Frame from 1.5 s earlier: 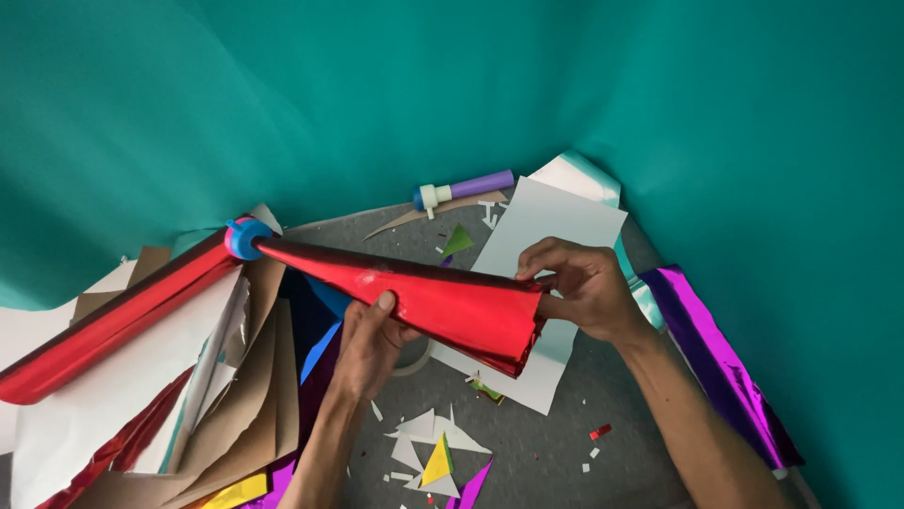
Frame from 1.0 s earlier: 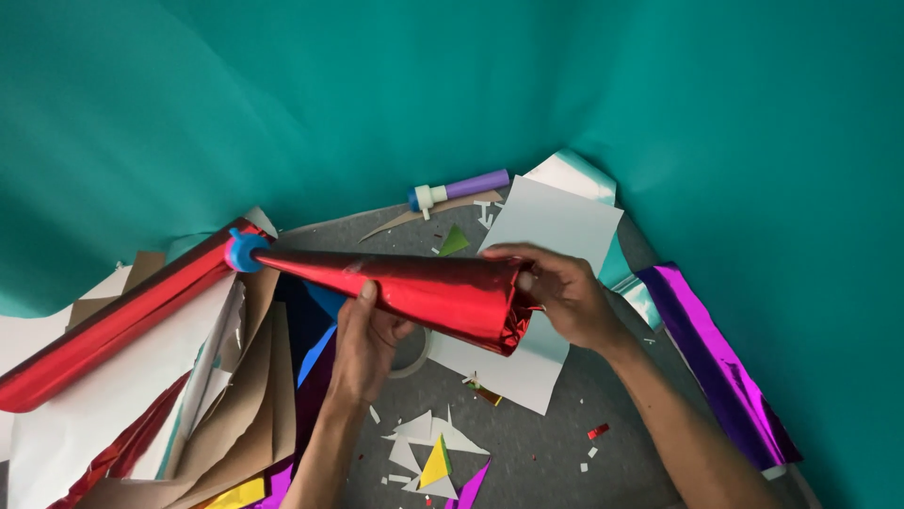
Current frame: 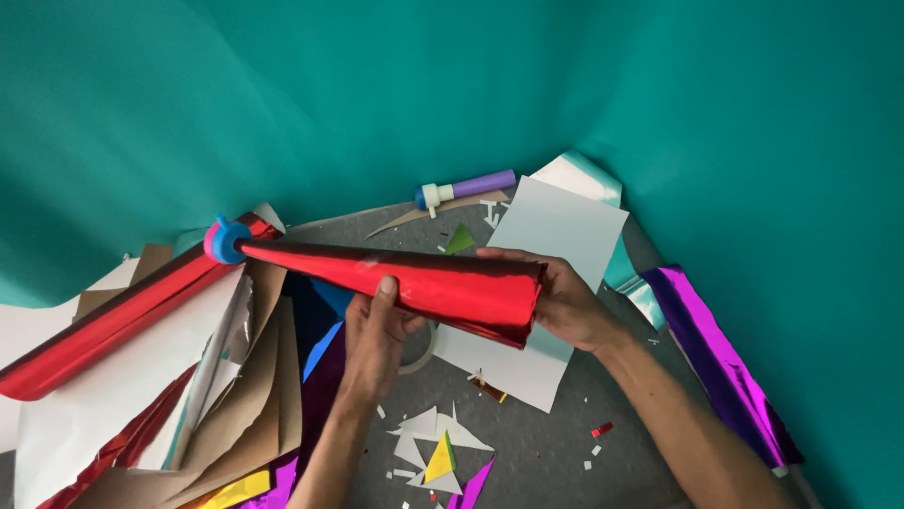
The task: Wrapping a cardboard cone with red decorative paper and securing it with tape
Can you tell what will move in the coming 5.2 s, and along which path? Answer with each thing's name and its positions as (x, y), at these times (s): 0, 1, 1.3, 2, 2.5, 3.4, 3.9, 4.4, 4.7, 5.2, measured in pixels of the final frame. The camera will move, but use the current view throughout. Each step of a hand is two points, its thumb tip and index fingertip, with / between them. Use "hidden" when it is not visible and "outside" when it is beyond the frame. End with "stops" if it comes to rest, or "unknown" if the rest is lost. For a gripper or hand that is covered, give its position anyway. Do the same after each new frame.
red foil-wrapped cone with blue and pink mouthpiece: (395, 283) (376, 274) (374, 276) (387, 285) (370, 279) (359, 282) (371, 308) (374, 281) (376, 288) (365, 297)
left hand: (390, 274)/(409, 275) (368, 275)/(388, 268) (377, 274)/(392, 268) (374, 286)/(398, 273) (383, 285)/(388, 264) (406, 286)/(391, 263) (422, 318)/(401, 275) (382, 280)/(374, 255) (396, 293)/(379, 256) (406, 308)/(378, 268)
right hand: (507, 300)/(480, 250) (499, 280)/(494, 285) (493, 294)/(496, 301) (516, 298)/(519, 269) (510, 284)/(505, 255) (547, 228)/(523, 240) (512, 257)/(505, 246) (508, 260)/(494, 252) (500, 274)/(491, 284) (516, 259)/(517, 242)

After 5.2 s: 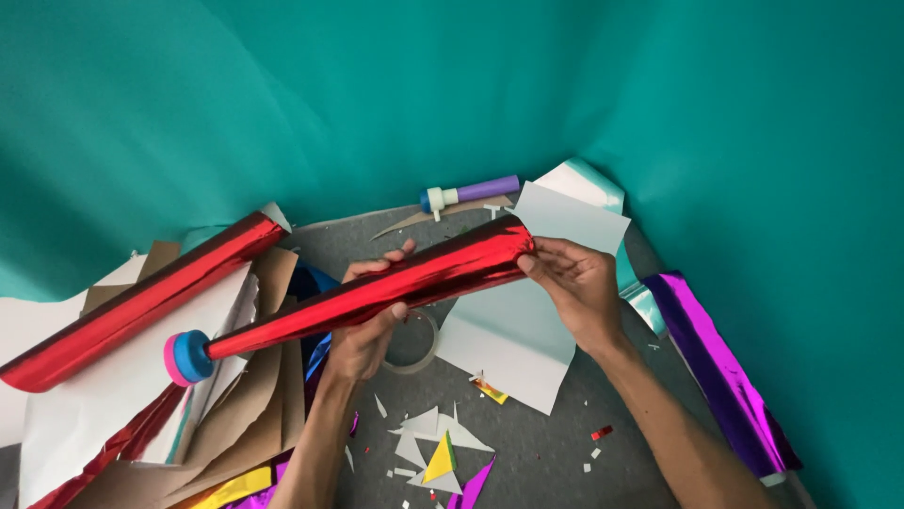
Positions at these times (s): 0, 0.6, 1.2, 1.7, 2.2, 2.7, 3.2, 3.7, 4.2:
red foil-wrapped cone with blue and pink mouthpiece: (373, 296) (379, 296) (376, 280) (382, 283) (388, 271) (387, 276) (387, 271) (396, 270) (397, 268)
left hand: (413, 306)/(386, 268) (416, 314)/(385, 268) (406, 293)/(381, 254) (411, 297)/(379, 254) (399, 285)/(377, 247) (387, 284)/(376, 250) (398, 289)/(376, 251) (398, 288)/(380, 249) (398, 290)/(383, 247)
right hand: (521, 261)/(523, 244) (514, 270)/(509, 275) (503, 275)/(493, 280) (494, 288)/(503, 298) (494, 291)/(501, 268) (507, 280)/(503, 284) (492, 281)/(492, 297) (513, 278)/(506, 276) (524, 265)/(517, 250)

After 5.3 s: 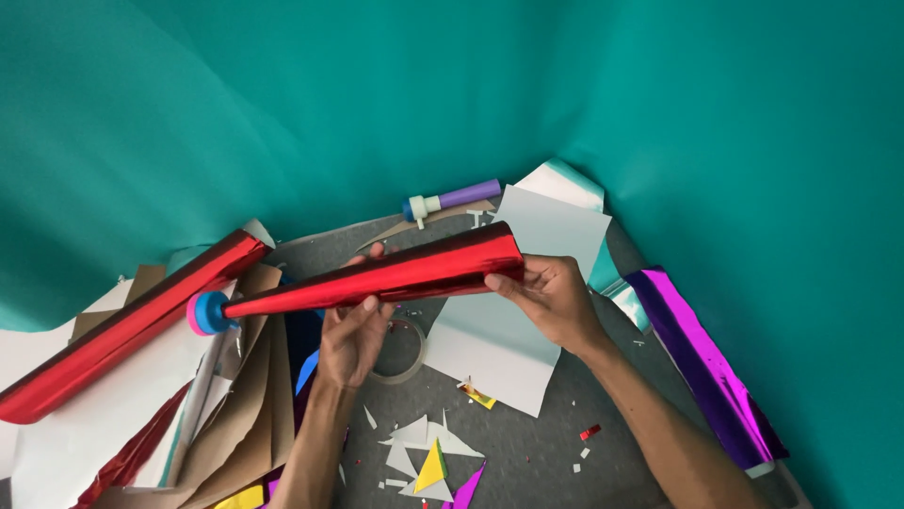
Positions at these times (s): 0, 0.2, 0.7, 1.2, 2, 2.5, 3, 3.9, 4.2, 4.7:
red foil-wrapped cone with blue and pink mouthpiece: (376, 280) (371, 284) (373, 284) (374, 281) (376, 279) (386, 278) (380, 275) (390, 270) stops
left hand: (379, 302)/(359, 256) (380, 304)/(355, 255) (368, 292)/(360, 259) (380, 298)/(359, 259) (363, 290)/(349, 257) (371, 291)/(355, 257) (364, 292)/(345, 255) (364, 287)/(345, 257) stops
right hand: (493, 279)/(490, 286) (483, 271)/(475, 286) (492, 264)/(485, 264) (491, 265)/(485, 281) (497, 266)/(481, 272) (499, 267)/(487, 281) (477, 292)/(478, 296) (494, 258)/(495, 283) (502, 249)/(499, 278) (525, 238)/(518, 263)

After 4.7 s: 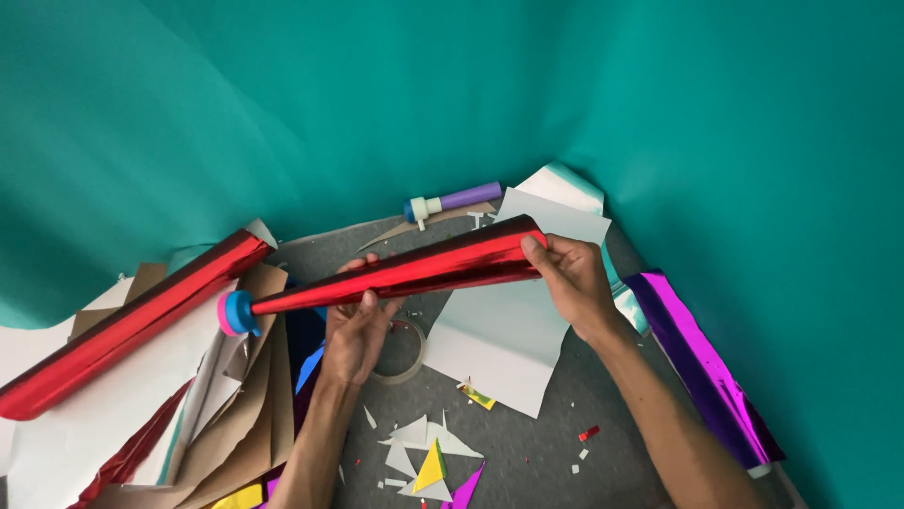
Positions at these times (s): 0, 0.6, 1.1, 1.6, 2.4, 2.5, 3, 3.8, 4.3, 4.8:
left hand: (373, 289)/(362, 259) (381, 294)/(359, 255) (378, 287)/(363, 259) (399, 298)/(372, 263) (401, 315)/(372, 279) (393, 305)/(367, 264) (394, 300)/(374, 262) (393, 305)/(368, 265) (371, 279)/(364, 253) (377, 271)/(365, 254)
right hand: (527, 241)/(519, 266) (521, 243)/(507, 258) (516, 248)/(498, 280) (526, 239)/(515, 265) (527, 242)/(512, 264) (520, 241)/(501, 262) (533, 243)/(520, 260) (525, 239)/(513, 258) (495, 293)/(494, 276) (499, 263)/(493, 266)

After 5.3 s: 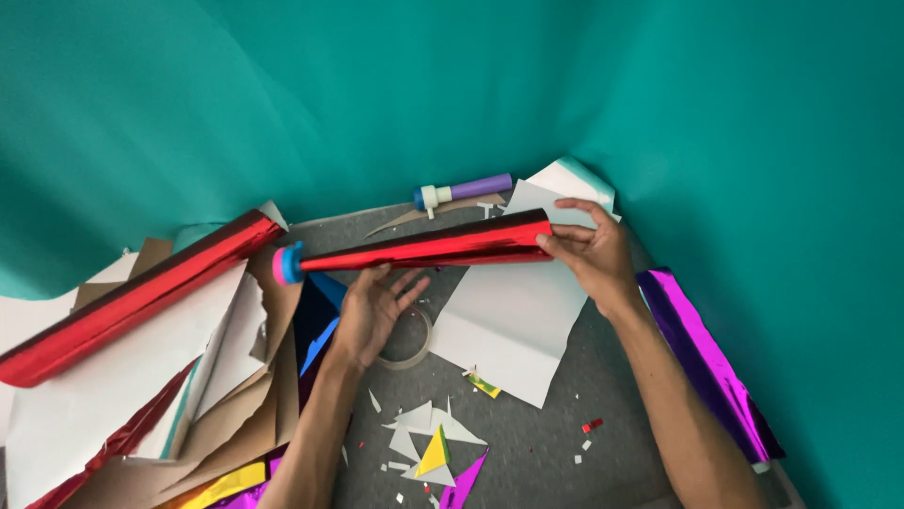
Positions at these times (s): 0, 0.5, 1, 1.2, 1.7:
red foil-wrapped cone with blue and pink mouthpiece: (427, 249) (460, 226) (454, 230) stops
white paper sheet: (524, 293) (524, 293) (524, 293) (519, 285) (530, 247)
left hand: (389, 262)/(397, 246) (406, 274)/(395, 254) (469, 337)/(462, 285) (484, 380)/(495, 330) (480, 297)/(470, 284)
right hand: (538, 241)/(554, 204) (551, 228)/(560, 212) (594, 240)/(575, 220) (583, 257)/(555, 226) (536, 320)/(517, 312)

